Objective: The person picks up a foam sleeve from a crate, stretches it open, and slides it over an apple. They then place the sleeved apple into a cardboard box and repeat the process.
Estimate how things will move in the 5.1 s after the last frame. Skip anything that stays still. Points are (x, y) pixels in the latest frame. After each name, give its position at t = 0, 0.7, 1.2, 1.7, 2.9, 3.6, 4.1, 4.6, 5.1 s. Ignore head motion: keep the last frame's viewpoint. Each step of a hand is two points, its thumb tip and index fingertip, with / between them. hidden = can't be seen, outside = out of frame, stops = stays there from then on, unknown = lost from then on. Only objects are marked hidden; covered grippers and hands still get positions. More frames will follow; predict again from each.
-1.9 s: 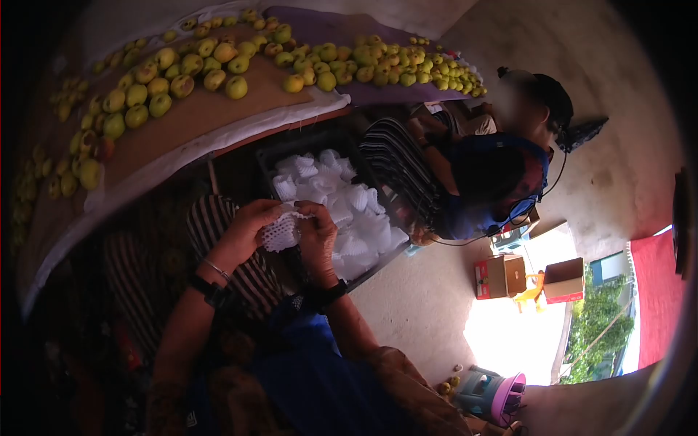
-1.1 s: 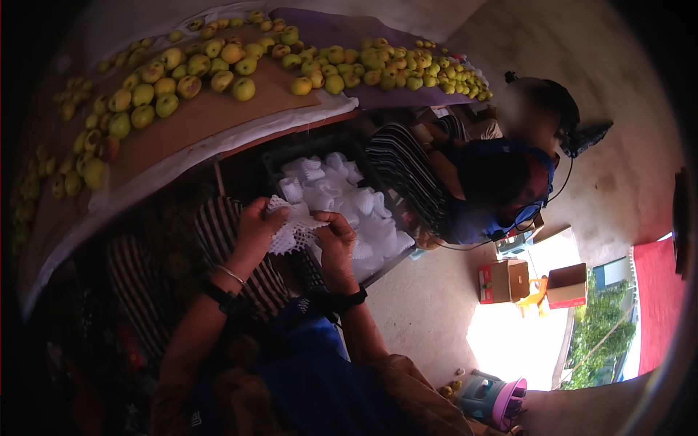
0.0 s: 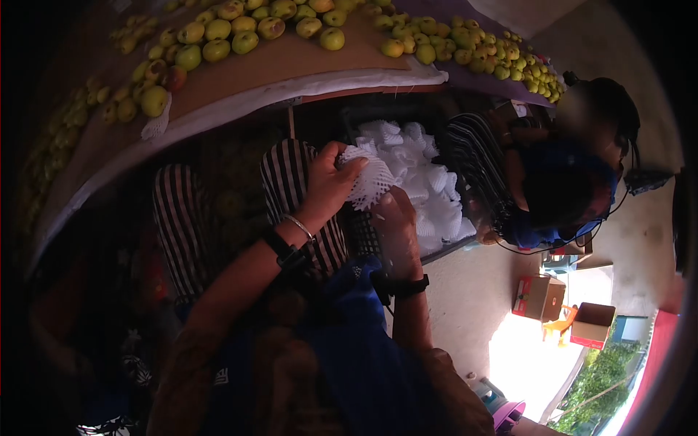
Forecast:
white foam net sleeve: (368, 179) (366, 182) (372, 179) (374, 188) (352, 184) hidden hidden hidden hidden
left hand: (365, 161)/(357, 158) (364, 166)/(357, 159) (352, 145)/(360, 163) (373, 183)/(370, 171) (373, 168)/(376, 168) (355, 146)/(341, 180) (344, 136)/(336, 170) (336, 130)/(335, 168) (335, 130)/(333, 167)
right hand: (384, 196)/(378, 192) (389, 208)/(398, 187) (370, 207)/(384, 180) (371, 210)/(367, 193) (335, 211)/(334, 199) (328, 189)/(335, 184) (326, 179)/(333, 174) (328, 174)/(334, 170) (326, 173)/(332, 168)

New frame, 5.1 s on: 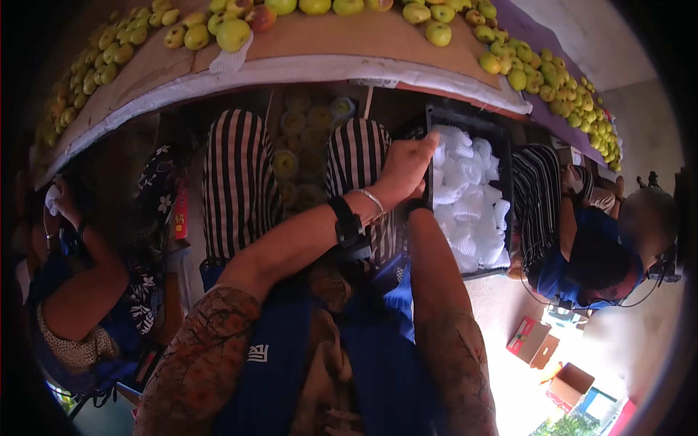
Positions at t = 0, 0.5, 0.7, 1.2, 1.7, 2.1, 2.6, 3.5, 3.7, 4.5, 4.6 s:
white foam net sleeve: hidden (419, 152) (360, 69) (309, 22) (277, 28) (264, 34) (263, 30) (258, 19) (261, 17) (283, 10) (286, 8)
yellow-green apple: hidden outside outside outside outside outside outside outside (329, 6) (340, 12) (344, 10)
left hand: (437, 134)/(422, 169) (419, 76)/(411, 126) (310, 6)/(327, 35) outside/(295, 5) (281, 17)/(287, 22) (260, 26)/(263, 25) (258, 25)/(261, 24) (253, 12)/(254, 11) (256, 9)/(256, 9) (260, 4)/(251, 7) (269, 2)/(250, 1)
right hand: (394, 164)/(400, 161) (406, 161)/(419, 150) (385, 112)/(395, 80) (331, 43)/(334, 43) (300, 35)/(311, 33) (305, 10)/outside outside outside outside outside/(337, 2) outside/(342, 1)

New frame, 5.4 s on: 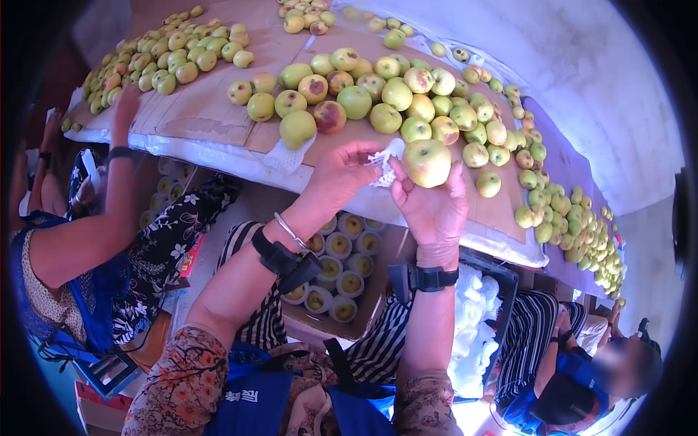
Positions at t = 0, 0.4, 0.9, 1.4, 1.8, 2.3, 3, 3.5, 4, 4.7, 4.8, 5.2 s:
white foam net sleeve: (386, 162) (379, 148) (381, 149) (387, 153) (381, 161) (382, 169) (380, 173) (378, 166) (373, 168) (366, 171) (363, 172) (351, 159)
yellow-green apple: (426, 162) (398, 169) (398, 172) (395, 168) (389, 168) (383, 168) (380, 173) (377, 165) (370, 166) (360, 165) (356, 162) (337, 152)
left hand: (383, 166)/(384, 151) (374, 158)/(371, 149) (376, 156)/(372, 150) (376, 161)/(373, 156) (385, 174)/(365, 157) (384, 176)/(376, 156) (387, 185)/(381, 143) (375, 159)/(382, 151) (388, 174)/(376, 134) (383, 165)/(375, 151) (370, 149)/(365, 140) (327, 120)/(334, 119)
right hand: (463, 165)/(424, 147) (421, 170)/(402, 152) (420, 173)/(405, 152) (374, 180)/(429, 143) (375, 182)/(426, 131) (367, 183)/(430, 131) (403, 170)/(405, 165) (376, 198)/(405, 152) (359, 197)/(385, 159) (352, 199)/(380, 152) (351, 197)/(382, 152) (381, 187)/(384, 182)

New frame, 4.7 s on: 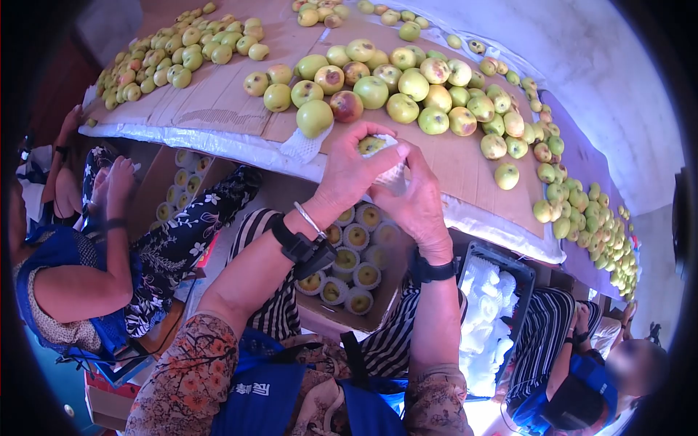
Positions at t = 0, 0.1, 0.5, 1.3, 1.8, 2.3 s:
white foam net sleeve: (384, 159) (381, 160) (369, 147) (383, 148) (386, 149) (380, 149)
yellow-green apple: (377, 153) (373, 149) (354, 140) (368, 140) (381, 145) (375, 146)
left hand: (401, 153)/(393, 139) (387, 137)/(382, 128) (344, 108)/(351, 107) (349, 113)/(354, 109) (363, 131)/(364, 111) (361, 148)/(360, 115)
right hand: (369, 187)/(398, 140) (368, 185)/(399, 140) (399, 174)/(402, 171) (397, 157)/(403, 152) (395, 172)/(422, 158) (394, 186)/(413, 164)

